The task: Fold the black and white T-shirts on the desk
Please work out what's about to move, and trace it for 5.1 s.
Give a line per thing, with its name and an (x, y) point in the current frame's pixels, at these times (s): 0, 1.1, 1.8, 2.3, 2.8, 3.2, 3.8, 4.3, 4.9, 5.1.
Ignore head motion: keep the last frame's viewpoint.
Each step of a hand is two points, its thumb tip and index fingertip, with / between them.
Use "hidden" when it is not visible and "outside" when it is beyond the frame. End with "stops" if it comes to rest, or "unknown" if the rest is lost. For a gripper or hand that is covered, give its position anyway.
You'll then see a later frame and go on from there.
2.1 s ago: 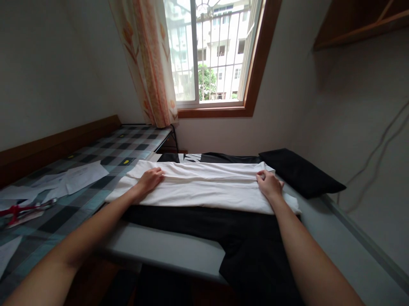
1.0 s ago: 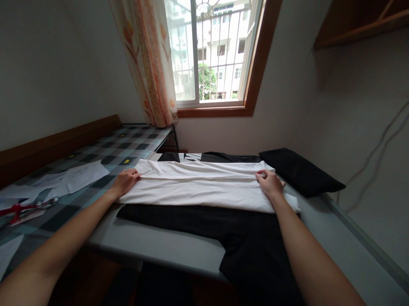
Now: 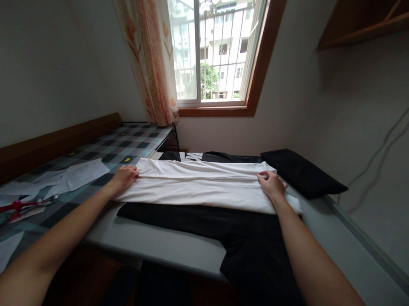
left hand: (138, 177)/(136, 180) (190, 158)/(186, 162) (178, 160)/(175, 161) (179, 166)/(171, 159) (185, 174)/(186, 169) (200, 179)/(201, 179) (205, 178)/(205, 179) (204, 179)/(205, 179) (153, 173)/(151, 167) (136, 172)/(131, 172)

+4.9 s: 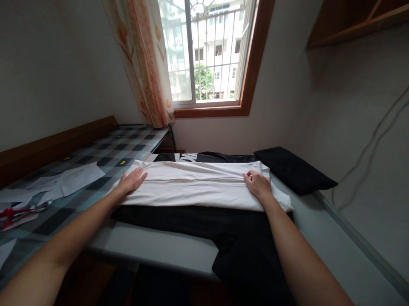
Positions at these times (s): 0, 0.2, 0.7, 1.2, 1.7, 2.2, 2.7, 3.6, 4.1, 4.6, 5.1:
left hand: (147, 175)/(146, 170) (131, 174)/(126, 175) (133, 172)/(128, 176) unknown

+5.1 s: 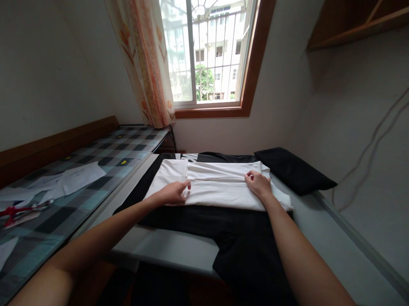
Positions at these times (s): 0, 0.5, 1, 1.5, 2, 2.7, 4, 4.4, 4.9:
left hand: (183, 199)/(190, 191) (192, 176)/(191, 174) (187, 176)/(188, 175) (192, 177)/(191, 176) (193, 178)/(191, 170) (177, 169)/(174, 163) (195, 178)/(195, 173) (194, 178)/(194, 175) (221, 182)/(222, 182)
right hand: (246, 176)/(246, 178) (246, 175)/(247, 178) (246, 176)/(246, 178) (246, 175)/(246, 178) (246, 176)/(246, 178) (246, 175)/(247, 178) (268, 187)/(278, 193) (279, 198)/(287, 194) (268, 193)/(269, 182)

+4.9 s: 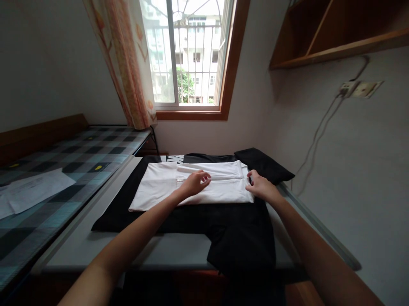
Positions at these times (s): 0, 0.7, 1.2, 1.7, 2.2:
white T-shirt: (189, 183) (191, 184) (189, 184) (183, 183) (176, 184)
left hand: (208, 181)/(209, 181) (257, 199)/(256, 184) (243, 189)/(248, 189) (205, 196)/(211, 191) (192, 205)/(196, 199)
right hand: (248, 187)/(248, 178) (251, 189)/(250, 192) (235, 167)/(235, 167) (202, 161)/(202, 162) (185, 173)/(186, 171)

